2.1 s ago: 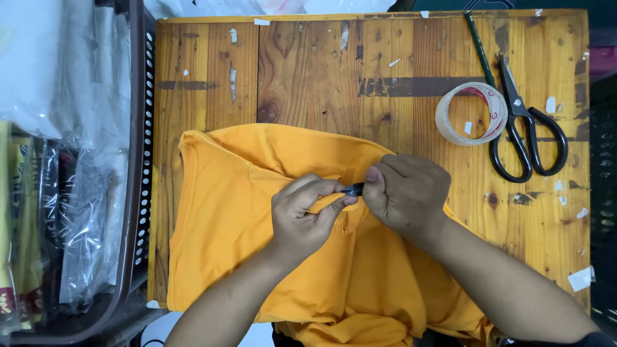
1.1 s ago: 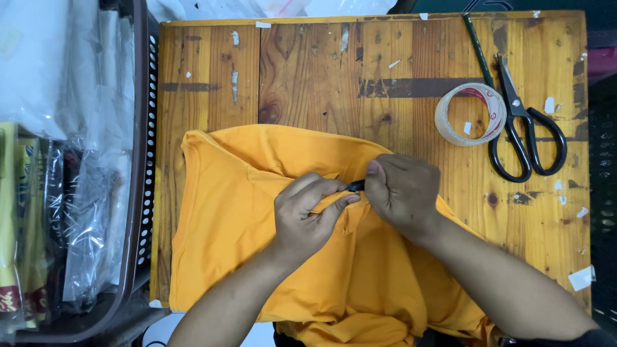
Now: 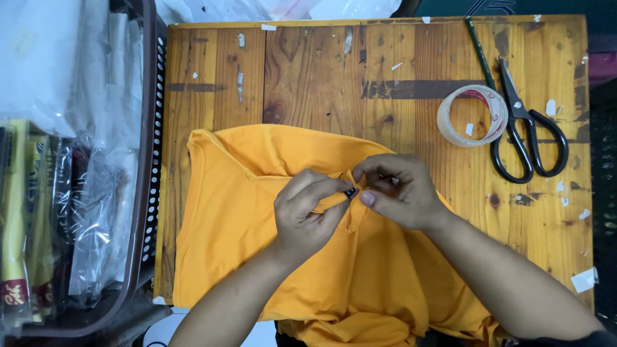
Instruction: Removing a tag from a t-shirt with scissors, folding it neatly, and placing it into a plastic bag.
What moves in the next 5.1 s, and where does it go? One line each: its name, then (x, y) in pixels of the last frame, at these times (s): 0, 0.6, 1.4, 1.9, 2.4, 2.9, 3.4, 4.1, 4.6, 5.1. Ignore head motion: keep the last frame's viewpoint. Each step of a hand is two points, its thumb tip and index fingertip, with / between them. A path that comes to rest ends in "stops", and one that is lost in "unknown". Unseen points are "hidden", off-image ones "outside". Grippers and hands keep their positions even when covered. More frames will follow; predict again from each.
yellow t-shirt: (328, 241) (330, 243) (333, 240) (337, 238) (338, 227) (333, 233) (325, 260) (326, 244) (300, 215) (300, 215)
small black thread snips: (388, 178) (395, 183) (408, 155) (422, 128) (522, 78) (552, 100) (559, 99) stops
large black scissors: (522, 119) (522, 119) (522, 119) (522, 119) (522, 119) (522, 119) (515, 114) (522, 128) outside outside
left hand: (343, 184)/(349, 186) (342, 190)/(351, 185) (332, 177)/(326, 151) (253, 215)/(221, 171) (220, 196)/(190, 165) (300, 191)/(285, 152) (181, 346)/(192, 310) (260, 243)/(250, 250) (253, 229)/(247, 244) unknown
right hand: (356, 194)/(354, 184) (355, 194)/(357, 190) (374, 151)/(376, 162) (400, 118)/(397, 128) (531, 88)/(535, 84) (547, 102)/(560, 96) (491, 130)/(510, 101) (507, 175)/(540, 116) outside (523, 28)/(550, 8)

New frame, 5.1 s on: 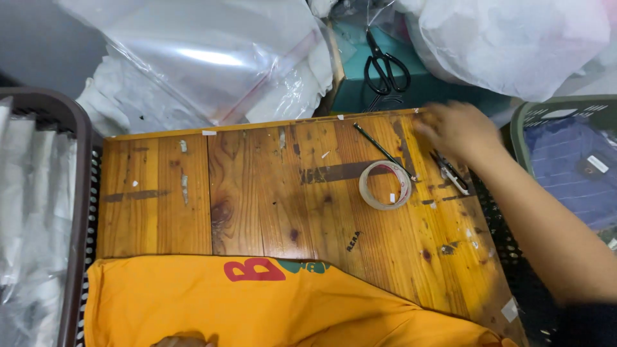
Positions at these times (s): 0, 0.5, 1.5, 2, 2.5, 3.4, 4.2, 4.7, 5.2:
yellow t-shirt: (260, 307) (260, 307) (260, 307) (260, 307) (260, 307) (260, 307) (282, 344) outside (328, 257)
small black thread snips: (450, 173) (440, 146) hidden hidden (385, 31) (393, 41) stops
roll of clear tape: (385, 185) (385, 185) (386, 115) (378, 36) (378, 37) (382, 45) stops
right hand: (410, 125)/(423, 110) (437, 154)/(441, 156) (395, 107)/(398, 101) (402, 45)/(401, 48) (399, 34)/(397, 35) (390, 105)/(393, 109) (407, 291)/(392, 261) outside/(494, 314) (446, 150)/(460, 137)

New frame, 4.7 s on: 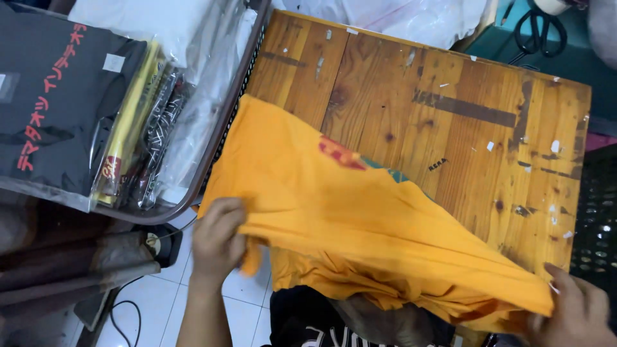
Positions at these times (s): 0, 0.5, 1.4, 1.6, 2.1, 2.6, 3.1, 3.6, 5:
yellow t-shirt: (347, 227) (401, 176) (397, 153) (392, 159) (379, 166) (378, 160) (384, 157) (358, 148) (382, 148)
left hand: (236, 222)/(239, 217) (276, 8)/(275, 21) (330, 173)/(313, 131) (305, 210)/(290, 173) (284, 200)/(270, 161) (290, 205)/(273, 165) (288, 207)/(273, 166) (456, 148)/(450, 125) (603, 53)/(608, 49)
right hand: (514, 309)/(543, 266) (568, 121)/(591, 115) (479, 234)/(488, 196) (528, 252)/(534, 234) (518, 297)/(557, 269) (607, 337)/(616, 324) outside/(594, 330) (540, 327)/(538, 332) (554, 341)/(536, 340)

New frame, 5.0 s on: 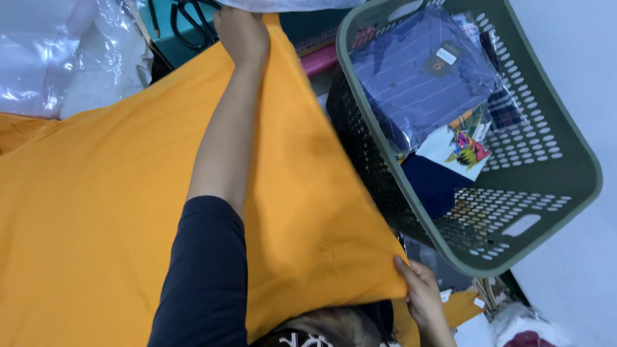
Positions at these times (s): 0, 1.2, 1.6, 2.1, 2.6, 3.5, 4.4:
yellow t-shirt: (178, 207) (183, 266) (159, 273) (92, 290) (115, 208) (137, 218) (46, 299)
left hand: (253, 8)/(253, 2) outside outside outside outside outside/(83, 318) outside
right hand: (398, 258)/(389, 267) (409, 257)/(403, 247) (422, 254)/(418, 244) (406, 202)/(397, 205) (332, 118)/(330, 108) (313, 212)/(304, 172) (61, 321)/(50, 300)

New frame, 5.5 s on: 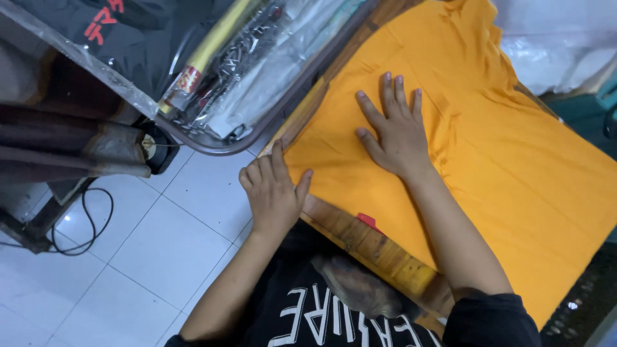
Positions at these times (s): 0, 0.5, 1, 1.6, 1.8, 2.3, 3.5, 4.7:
yellow t-shirt: (453, 164) (471, 184) (483, 188) (505, 195) (503, 193) (494, 192) (480, 193) (482, 204)
left hand: (312, 172)/(278, 145) (317, 183)/(278, 148) (418, 255)/(435, 224) (424, 250)/(444, 222) (428, 259)/(446, 227) (433, 259)/(448, 226) (320, 181)/(312, 140) (388, 137)/(388, 121)
right hand: (360, 132)/(360, 96) (483, 235)/(503, 208) (456, 281)/(469, 253) (471, 284)/(488, 257) (511, 310)/(529, 289) outside (506, 298)/(533, 277) (464, 179)/(472, 171)

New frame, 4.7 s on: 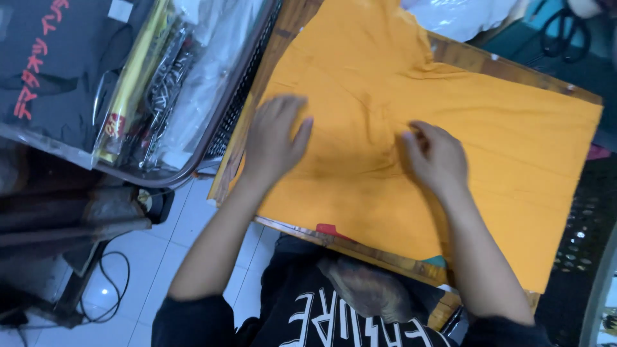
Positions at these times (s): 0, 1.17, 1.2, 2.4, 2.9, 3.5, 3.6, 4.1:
yellow t-shirt: (415, 154) (422, 157) (421, 158) (399, 157) (415, 158) (432, 163) (432, 163) (421, 167)
left hand: (309, 119)/(305, 104) (263, 177)/(274, 159) (260, 179)/(270, 162) (277, 178)/(261, 138) (344, 196)/(344, 158) (351, 207)/(355, 164) (351, 186)/(352, 151) (344, 12)/outside
right hand: (404, 137)/(411, 127) (364, 204)/(360, 195) (361, 208)/(360, 195) (500, 232)/(523, 199) (536, 253)/(566, 232) (531, 214)/(564, 188) (539, 208)/(563, 185) (574, 131)/(567, 105)

